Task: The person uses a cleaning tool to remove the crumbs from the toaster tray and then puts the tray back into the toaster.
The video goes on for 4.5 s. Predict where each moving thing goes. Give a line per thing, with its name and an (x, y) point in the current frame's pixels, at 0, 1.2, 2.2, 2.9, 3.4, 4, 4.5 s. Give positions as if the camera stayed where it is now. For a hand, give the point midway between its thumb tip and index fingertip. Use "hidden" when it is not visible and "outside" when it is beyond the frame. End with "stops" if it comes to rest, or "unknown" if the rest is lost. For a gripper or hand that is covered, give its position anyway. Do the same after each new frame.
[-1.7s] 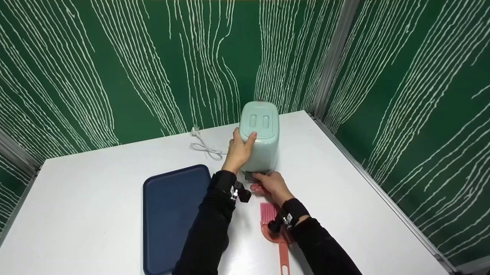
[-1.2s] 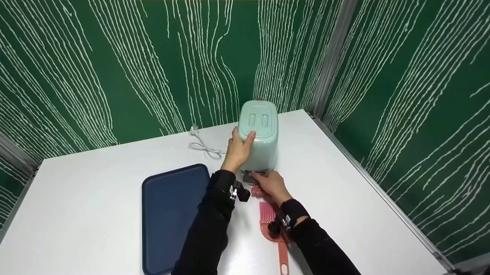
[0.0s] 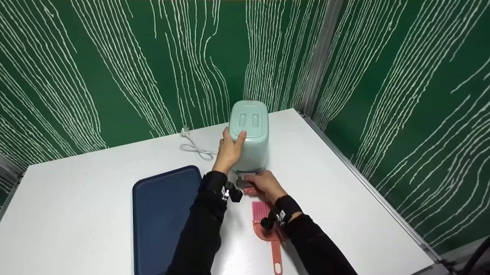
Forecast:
right hand: (254, 178) (253, 183) (255, 186) (254, 191) (254, 193) (257, 194) (258, 195)

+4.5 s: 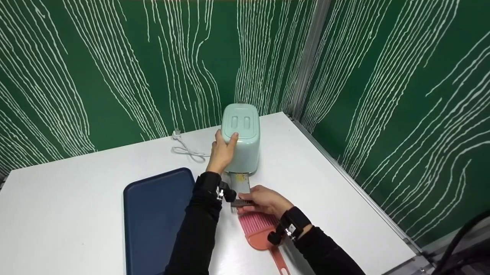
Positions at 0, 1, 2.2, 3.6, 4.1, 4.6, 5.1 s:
metal crumb tray with gray handle: (240, 189) (241, 191) (244, 195) (247, 193) (243, 187) (238, 181) (229, 180)
left hand: (238, 129) (238, 129) (237, 129) (237, 132) (230, 139) (223, 153) (224, 175)
right hand: (250, 195) (249, 201) (255, 206) (256, 207) (253, 202) (247, 196) (239, 194)

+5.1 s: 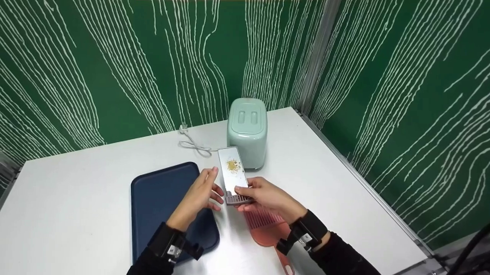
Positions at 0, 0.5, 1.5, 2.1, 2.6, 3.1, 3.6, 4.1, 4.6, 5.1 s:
metal crumb tray with gray handle: (234, 175) (215, 179) (189, 185) (184, 184) (183, 185) (181, 186) stops
left hand: (229, 171) (223, 182) (203, 188) (197, 191) (195, 194) (191, 193) (189, 194) stops
right hand: (244, 190) (226, 195) (199, 204) (194, 200) (196, 198) (220, 196) (255, 196) (280, 215) (290, 229) (291, 244)

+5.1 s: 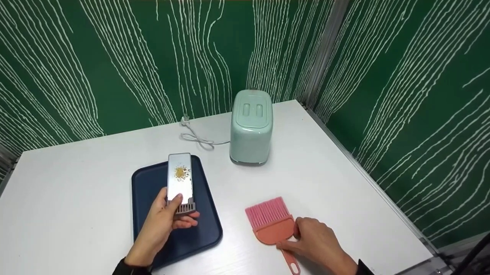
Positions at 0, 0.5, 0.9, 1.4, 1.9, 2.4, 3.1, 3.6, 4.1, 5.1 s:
metal crumb tray with gray handle: (181, 182) (180, 182) (180, 182) (179, 182) (179, 183) (177, 185) (171, 196) (166, 212) (159, 221) (151, 214)
orange hand brush with pink bristles: (273, 224) (273, 222) (274, 218) (274, 218) (271, 217) (264, 195) (212, 169) (177, 172) (166, 178) (167, 180)
left hand: (191, 190) (191, 190) (190, 190) (190, 189) (191, 189) (187, 192) (180, 200) (178, 204) (177, 205) (174, 205)
right hand: (296, 241) (301, 237) (301, 233) (299, 231) (296, 223) (286, 203) (243, 179) (213, 182) (206, 188) (204, 191)

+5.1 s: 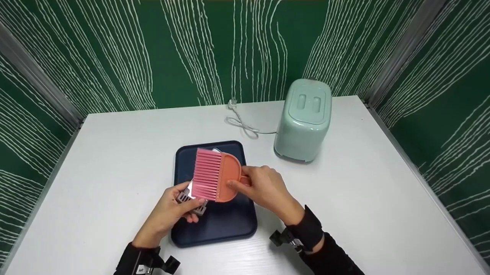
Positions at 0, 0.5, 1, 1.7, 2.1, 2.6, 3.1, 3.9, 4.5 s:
metal crumb tray with gray handle: (191, 196) (190, 192) (192, 187) (196, 184) (196, 183) (194, 182) (192, 179) (194, 191) (182, 201)
orange hand brush with pink bristles: (220, 177) (220, 176) (222, 175) (227, 170) (229, 168) (233, 164) (239, 159) (223, 166) (211, 182)
left hand: (214, 191) (211, 193) (208, 195) (206, 192) (206, 191) (202, 188) (197, 184) stops
right hand: (245, 184) (246, 183) (248, 182) (252, 177) (253, 175) (257, 171) (262, 167) (247, 174) (237, 188)

